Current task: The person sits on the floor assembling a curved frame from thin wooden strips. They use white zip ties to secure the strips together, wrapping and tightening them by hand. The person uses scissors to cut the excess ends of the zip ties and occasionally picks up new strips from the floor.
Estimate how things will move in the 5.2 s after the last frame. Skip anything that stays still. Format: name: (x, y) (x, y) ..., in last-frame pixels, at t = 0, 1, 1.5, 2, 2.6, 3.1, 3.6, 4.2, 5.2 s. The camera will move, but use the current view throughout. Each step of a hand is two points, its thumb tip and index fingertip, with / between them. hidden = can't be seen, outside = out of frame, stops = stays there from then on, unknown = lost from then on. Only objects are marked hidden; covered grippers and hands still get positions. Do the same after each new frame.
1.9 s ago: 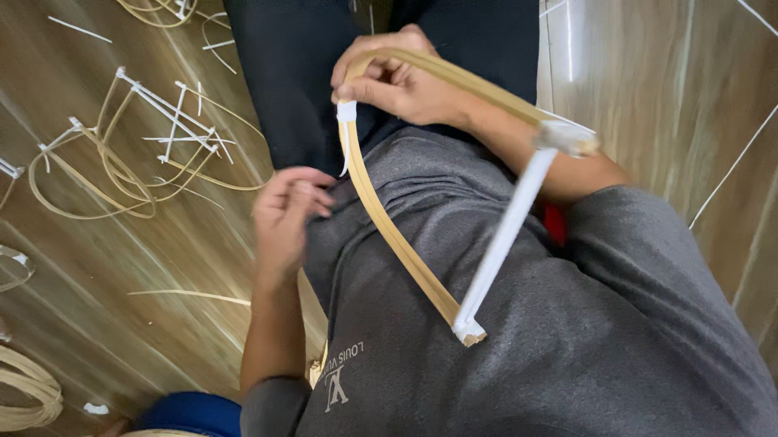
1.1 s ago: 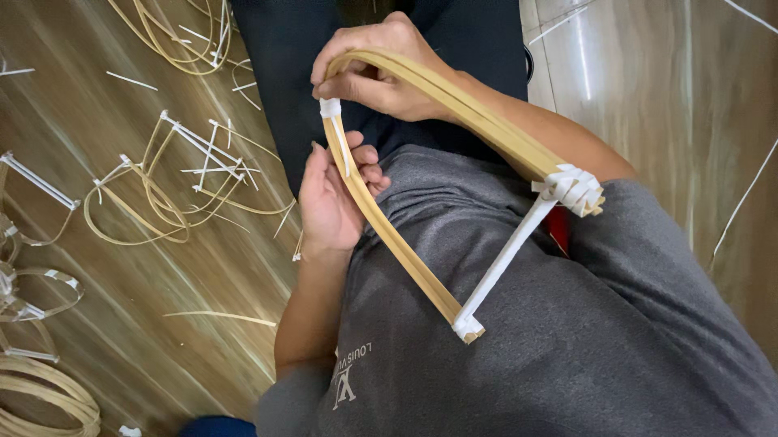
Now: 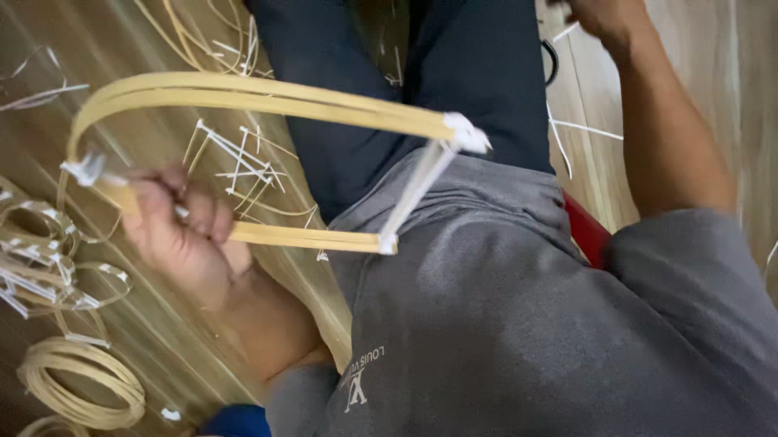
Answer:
curved wooden strip frame with white bindings: (85, 170) (349, 127) (411, 109) (411, 106) (416, 109) (417, 109) (423, 105) (277, 83) (285, 78)
black scissors: (550, 61) (547, 51) (546, 47) (607, 36) (472, 169) (468, 149) (549, 123) (607, 154) (549, 166)
left hand: (136, 188)/(154, 179) (352, 173)/(350, 171) (410, 151)/(401, 143) (406, 152)/(398, 148) (406, 154)/(397, 151) (408, 159)/(401, 157) (357, 141)/(333, 112) (332, 177)/(333, 172) (290, 157)/(321, 183)
right hand: outside/(560, 1) (552, 46)/(562, 42) (539, 56)/(552, 53) (590, 50)/(604, 50) (461, 196)/(482, 221) (453, 166)/(476, 196) (524, 138)/(524, 173) (586, 167)/(595, 175) (536, 177)/(546, 182)

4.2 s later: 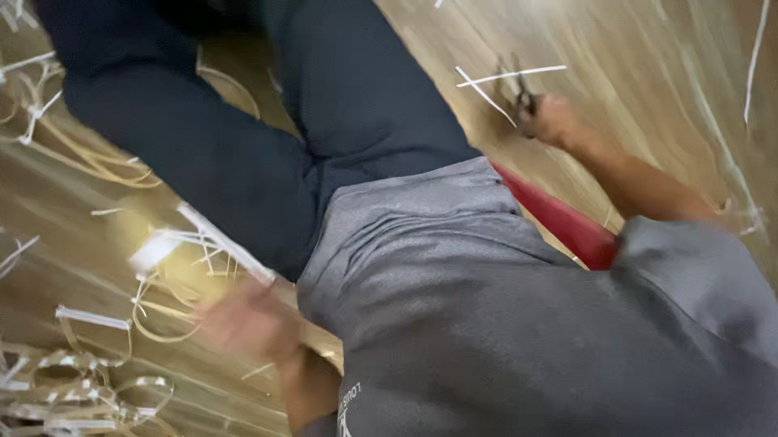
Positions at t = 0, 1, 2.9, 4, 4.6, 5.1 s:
curved wooden strip frame with white bindings: (156, 251) (144, 264) (130, 281) (194, 272) (67, 338) (134, 309)
black scissors: (520, 100) (468, 137) (470, 150) stops
long white binding strip: hidden hidden hidden (410, 145) (389, 189) (392, 185)
left hand: (254, 293)/(255, 285) (189, 323)/(233, 322) (240, 281)/(248, 285) (206, 352)/(228, 344) (139, 396)/(179, 376) (165, 358)/(186, 354)
right hand: (512, 115)/(527, 116) (474, 144)/(487, 142) outside (326, 236)/(325, 226) (293, 293)/(288, 282) (303, 289)/(304, 283)

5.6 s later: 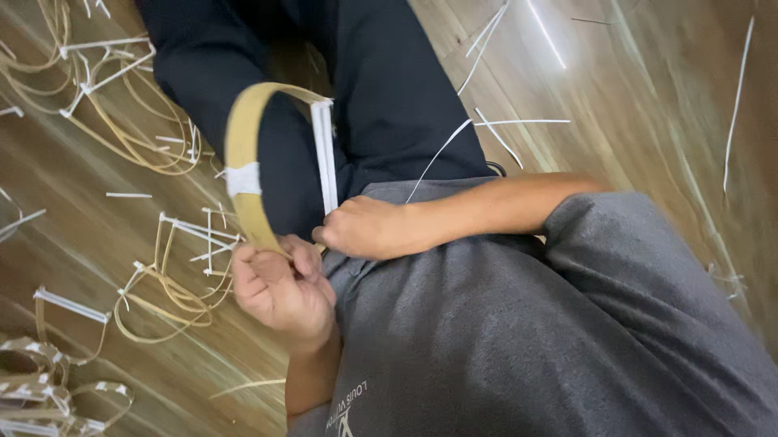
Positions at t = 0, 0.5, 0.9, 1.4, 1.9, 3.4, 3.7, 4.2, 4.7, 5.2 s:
curved wooden strip frame with white bindings: (243, 180) (239, 167) (265, 165) (227, 166) (280, 158) (300, 177) (363, 186) (335, 189) (222, 172) (246, 160)
long white binding strip: (440, 151) (450, 164) (460, 158) (326, 234) (315, 231) (440, 146) (431, 139) (457, 146) (351, 133) (374, 122)
left hand: (257, 256)/(276, 250) (266, 260)/(264, 237) (303, 245)/(290, 231) (289, 245)/(269, 231) (284, 238)/(292, 233) (274, 248)/(293, 246) (311, 257)/(327, 255) (291, 256)/(301, 242) (229, 240)/(245, 238) (243, 225)/(264, 229)
right hand: (335, 242)/(328, 237) (309, 273)/(303, 228) (321, 269)/(311, 217) (337, 240)/(314, 207) (331, 243)/(348, 246) (322, 246)/(308, 240) (310, 216)/(289, 217) (266, 228)/(237, 207) (443, 199)/(428, 165) (540, 176)/(544, 166)

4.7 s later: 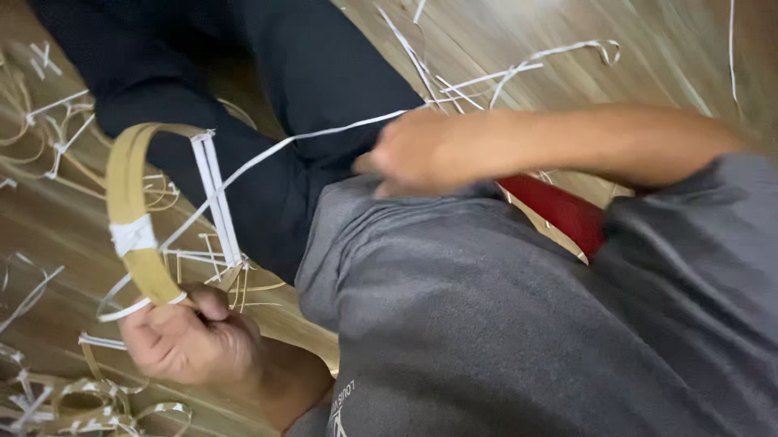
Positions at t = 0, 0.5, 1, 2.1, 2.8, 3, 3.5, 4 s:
curved wooden strip frame with white bindings: (132, 235) (151, 219) (164, 210) (279, 149) (135, 212) (196, 185) (199, 216) (164, 219)
long white binding strip: (261, 158) (283, 139) (286, 136) (350, 107) (304, 128) (314, 131) (297, 148) (302, 123)
left hand: (159, 298)/(176, 291) (168, 281)/(191, 279) (169, 272)/(198, 281) (263, 243)/(275, 252) (226, 247)/(230, 255) (227, 246)/(226, 253) (198, 283)/(202, 280) (168, 284)/(180, 295)
right hand: (382, 195)/(365, 162) (505, 134)/(509, 121) (542, 105)/(539, 108) (225, 260)/(185, 239) (234, 337)/(182, 334) (280, 303)/(237, 300) (289, 323)/(262, 323) (287, 319)/(241, 307)

